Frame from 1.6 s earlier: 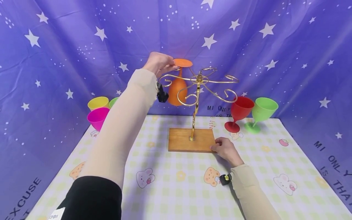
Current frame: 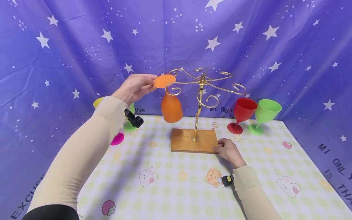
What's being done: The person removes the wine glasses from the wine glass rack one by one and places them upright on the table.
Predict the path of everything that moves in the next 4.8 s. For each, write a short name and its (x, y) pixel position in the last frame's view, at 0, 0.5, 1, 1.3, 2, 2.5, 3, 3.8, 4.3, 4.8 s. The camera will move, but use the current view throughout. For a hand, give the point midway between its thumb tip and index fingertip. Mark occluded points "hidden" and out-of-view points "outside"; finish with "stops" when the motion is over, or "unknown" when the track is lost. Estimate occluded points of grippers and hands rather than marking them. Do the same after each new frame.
orange plastic wine glass: (171, 104) (168, 116) (173, 131) (180, 135) (192, 141) (199, 143) (208, 145) (237, 138) (251, 133) (257, 129)
left hand: (161, 79) (158, 93) (160, 110) (164, 115) (172, 124) (175, 132) (180, 141) (176, 143) (175, 144) (176, 146)
right hand: (221, 147) (221, 146) (221, 146) (221, 142) (214, 146) (221, 147) (229, 146) (255, 137) (266, 131) (272, 125)

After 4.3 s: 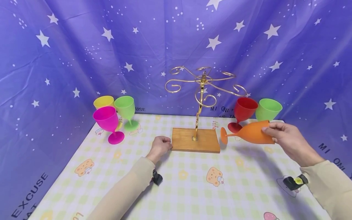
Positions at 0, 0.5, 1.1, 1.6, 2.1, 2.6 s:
orange plastic wine glass: (251, 133) (258, 129) (264, 127) (264, 126) (261, 126) hidden
right hand: (267, 130) (273, 124) (274, 122) (271, 125) (270, 125) unknown

